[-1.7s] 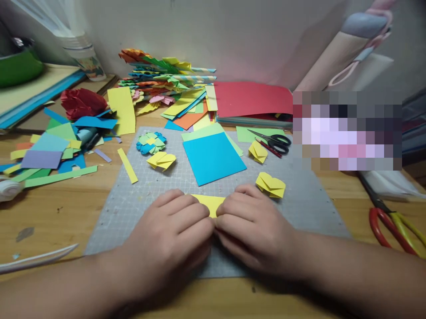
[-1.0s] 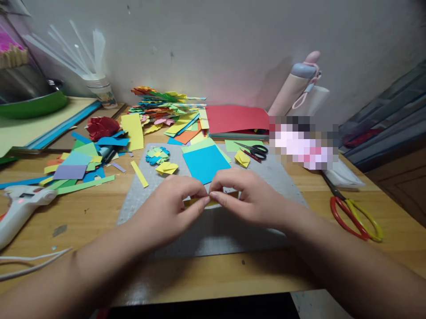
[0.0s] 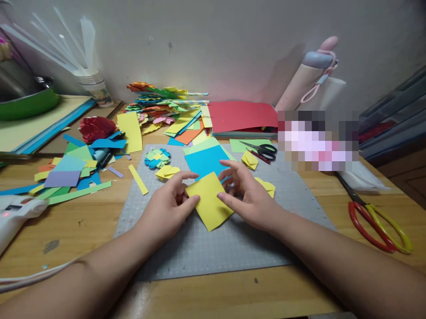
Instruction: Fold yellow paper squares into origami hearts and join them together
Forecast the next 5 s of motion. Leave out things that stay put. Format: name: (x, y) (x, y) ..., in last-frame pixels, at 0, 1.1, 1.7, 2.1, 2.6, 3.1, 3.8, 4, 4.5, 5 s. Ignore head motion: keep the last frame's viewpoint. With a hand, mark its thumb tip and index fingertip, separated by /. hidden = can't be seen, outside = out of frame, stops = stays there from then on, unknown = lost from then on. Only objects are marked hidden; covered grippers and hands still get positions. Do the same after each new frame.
yellow origami paper square: (210, 201) (203, 193) (210, 195) (206, 194) stops
left hand: (201, 196)/(199, 181) (190, 193)/(196, 191) (196, 219)/(210, 208) (178, 227)/(205, 214) (188, 227)/(211, 215) (187, 233)/(211, 215) (187, 236)/(209, 216) (188, 237)/(210, 217) (192, 239)/(209, 216) (191, 242)/(210, 216)
right hand: (222, 195)/(220, 165) (216, 225)/(206, 221) (228, 225)/(214, 219) (217, 205)/(223, 212) (218, 198)/(225, 201) stops

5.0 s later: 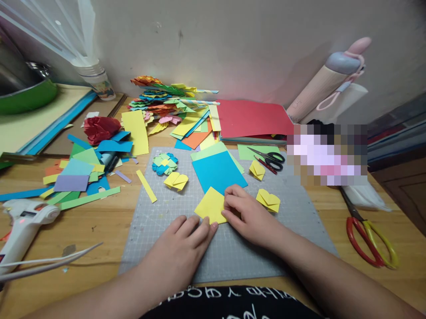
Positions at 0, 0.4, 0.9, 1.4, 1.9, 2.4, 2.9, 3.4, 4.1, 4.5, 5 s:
left hand: (200, 251)/(217, 227) (198, 249)/(222, 231) (199, 246)/(218, 226) (200, 243)/(219, 226) (213, 242)/(221, 223) (213, 239)/(218, 227) (214, 238)/(221, 222) (212, 239)/(217, 232) (219, 221)/(211, 226) (218, 220)/(211, 227) (220, 225)/(217, 235)
right hand: (226, 210)/(231, 216) (227, 210)/(232, 215) (227, 210)/(232, 216) (227, 209)/(233, 215) (226, 209)/(233, 214) (225, 235)/(218, 221) (242, 230)/(240, 230) (242, 232)/(241, 231) (223, 226)/(227, 224) (221, 225)/(227, 224) (228, 224)/(225, 228)

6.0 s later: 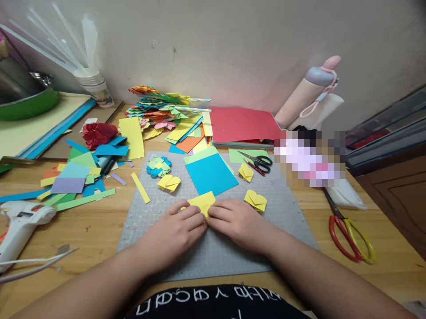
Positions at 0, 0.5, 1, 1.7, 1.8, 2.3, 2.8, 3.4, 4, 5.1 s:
left hand: (205, 231)/(207, 229) (200, 229)/(199, 230) (199, 230)/(199, 235) (198, 217)/(190, 221) (198, 217)/(189, 221) (194, 214)/(186, 220) stops
right hand: (214, 224)/(209, 225) (216, 228)/(207, 226) (216, 233)/(206, 230) (223, 227)/(206, 229) (223, 227)/(206, 228) (219, 236)/(202, 228) (219, 236)/(201, 228) (223, 229)/(210, 231) (217, 235)/(201, 227) (216, 239)/(199, 225)

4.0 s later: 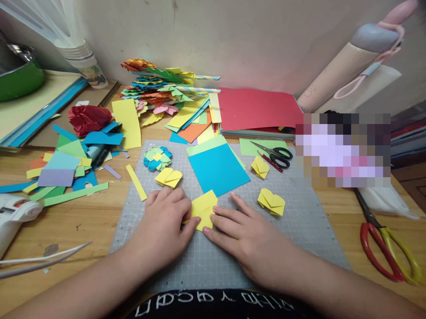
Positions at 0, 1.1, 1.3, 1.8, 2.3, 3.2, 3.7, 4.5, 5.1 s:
yellow origami paper square: (203, 210) (202, 210) (203, 209) (199, 212) (201, 213) (203, 220) stops
left hand: (196, 217)/(186, 224) (196, 216)/(186, 224) (197, 217)/(188, 222) (179, 216)/(182, 215) (185, 224)/(195, 227) (195, 241)/(206, 244) (194, 255)/(206, 247) (194, 254)/(207, 245) (195, 250)/(207, 244)
right hand: (224, 243)/(204, 232) (222, 247)/(202, 229) (222, 247)/(202, 229) (223, 243)/(202, 231) (216, 245)/(195, 233) (215, 230)/(207, 220) (211, 216)/(217, 220) stops

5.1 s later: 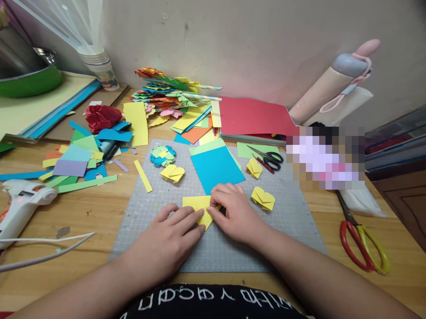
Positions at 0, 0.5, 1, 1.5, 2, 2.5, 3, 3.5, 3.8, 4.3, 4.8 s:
left hand: (194, 235)/(206, 231) (196, 236)/(206, 231) (199, 234)/(204, 234) (199, 233)/(204, 233) (198, 232)/(204, 233) (198, 229)/(203, 234) (196, 230)/(203, 234) (193, 230)/(203, 233) (191, 227)/(202, 228) (204, 229)/(210, 218) (208, 221)/(204, 226)
right hand: (210, 207)/(215, 211) (210, 207)/(214, 211) (220, 225)/(217, 229) (223, 245)/(209, 230) (230, 223)/(227, 225) (231, 241)/(224, 236) (224, 248)/(211, 238) (224, 248)/(208, 236) (223, 246)/(211, 240) (229, 231)/(226, 230) (232, 196)/(234, 195)

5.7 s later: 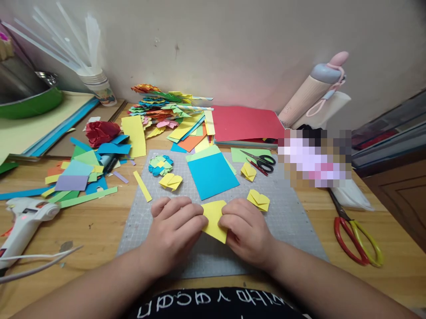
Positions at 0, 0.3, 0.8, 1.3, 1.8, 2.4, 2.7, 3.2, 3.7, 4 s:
yellow origami paper square: (214, 220) (210, 217) (206, 220) (205, 220) stops
left hand: (200, 218)/(204, 226) (200, 216)/(201, 224) (200, 231)/(197, 238) (198, 231)/(195, 239) (199, 220)/(192, 228) (198, 217)/(191, 224) (198, 218)/(191, 224) (199, 214)/(200, 222) stops
right hand: (224, 222)/(219, 228) (214, 221)/(218, 230) (213, 232)/(213, 233) (213, 230)/(213, 231) (214, 216)/(219, 222) (213, 214)/(217, 221) (213, 214)/(217, 221) (215, 213)/(215, 216) (215, 245)/(198, 238) (213, 251)/(201, 246)

